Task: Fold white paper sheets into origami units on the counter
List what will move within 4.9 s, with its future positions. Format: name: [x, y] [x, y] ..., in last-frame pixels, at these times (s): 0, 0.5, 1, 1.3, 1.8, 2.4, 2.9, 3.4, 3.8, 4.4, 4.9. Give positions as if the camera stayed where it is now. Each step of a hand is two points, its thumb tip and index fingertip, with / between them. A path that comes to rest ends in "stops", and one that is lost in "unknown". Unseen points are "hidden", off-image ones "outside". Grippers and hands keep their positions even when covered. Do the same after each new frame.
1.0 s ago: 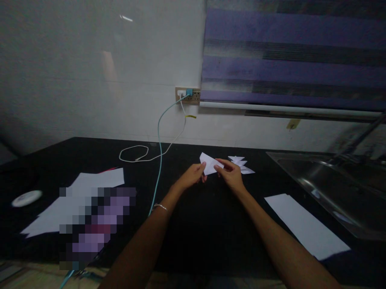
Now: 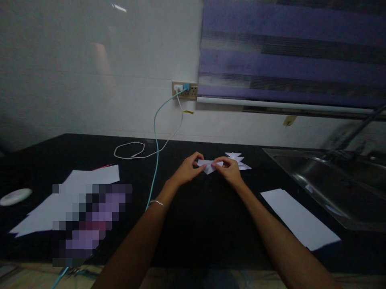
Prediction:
left hand: [206, 166]/[205, 160] [209, 175]/[213, 166] [206, 172]/[207, 167] [208, 175]/[209, 173] [207, 171]/[207, 172] [209, 172]/[206, 177] [207, 170]/[208, 170] [205, 171]/[210, 167] [203, 170]/[207, 168] [208, 169]/[208, 170] [207, 169]/[207, 169]
right hand: [213, 164]/[214, 163] [213, 166]/[213, 165] [213, 172]/[214, 165] [213, 171]/[214, 169] [216, 172]/[217, 170] [211, 172]/[209, 171] [214, 170]/[213, 171] [214, 171]/[211, 168] [215, 171]/[210, 166] [215, 171]/[209, 166] [217, 162]/[214, 159]

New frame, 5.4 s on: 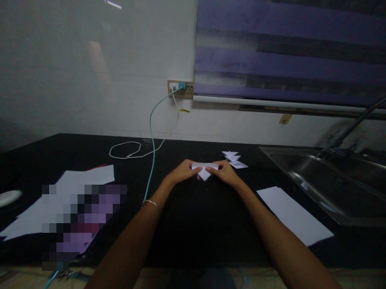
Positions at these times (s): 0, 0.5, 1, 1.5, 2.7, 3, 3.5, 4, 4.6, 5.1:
folded white paper: [204, 170] [204, 170] [203, 163] [203, 159] [204, 157] [204, 157] [205, 156] [200, 159] stops
left hand: [204, 169]/[202, 175] [201, 167]/[198, 176] [199, 162]/[197, 171] [199, 158]/[201, 159] [199, 157]/[201, 159] [200, 157]/[200, 155] [200, 156]/[196, 146] [206, 163]/[203, 175] [197, 154]/[193, 170] [198, 154]/[193, 170]
right hand: [208, 168]/[209, 173] [210, 168]/[208, 172] [211, 163]/[210, 168] [212, 161]/[209, 157] [212, 161]/[209, 161] [212, 160]/[211, 158] [212, 160]/[213, 156] [207, 163]/[209, 162] stops

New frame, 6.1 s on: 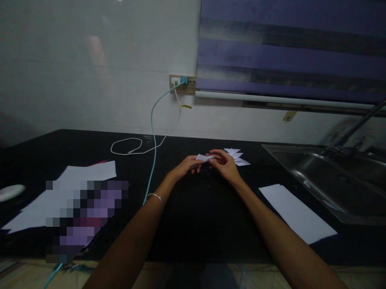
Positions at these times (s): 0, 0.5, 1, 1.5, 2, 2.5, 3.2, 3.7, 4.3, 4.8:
folded white paper: [204, 158] [202, 160] [202, 160] [199, 162] [197, 168] [197, 169] [200, 164] [198, 169] stops
left hand: [204, 161]/[204, 165] [205, 162]/[206, 166] [206, 161]/[203, 169] [197, 149]/[203, 166] [204, 163]/[204, 169] [205, 161]/[203, 170] [208, 165]/[204, 176] [207, 162]/[205, 169] [208, 167]/[207, 173] [206, 168]/[205, 174]
right hand: [211, 160]/[210, 152] [210, 161]/[208, 157] [210, 161]/[207, 155] [210, 161]/[209, 157] [209, 163]/[207, 161] [209, 165]/[207, 165] [208, 166]/[208, 156] [208, 164]/[207, 162] [210, 164]/[210, 165] [209, 168]/[207, 170]

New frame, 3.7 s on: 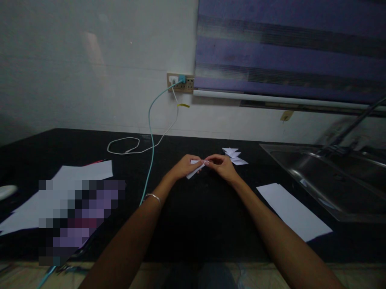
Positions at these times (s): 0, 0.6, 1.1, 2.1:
folded white paper: [196, 169] [198, 169] [197, 170] [200, 149]
left hand: [205, 162]/[203, 168] [206, 166]/[205, 172] [204, 168]/[203, 173] [199, 149]/[202, 156]
right hand: [206, 163]/[205, 161] [208, 163]/[208, 165] [207, 168]/[205, 170] [209, 157]/[207, 160]

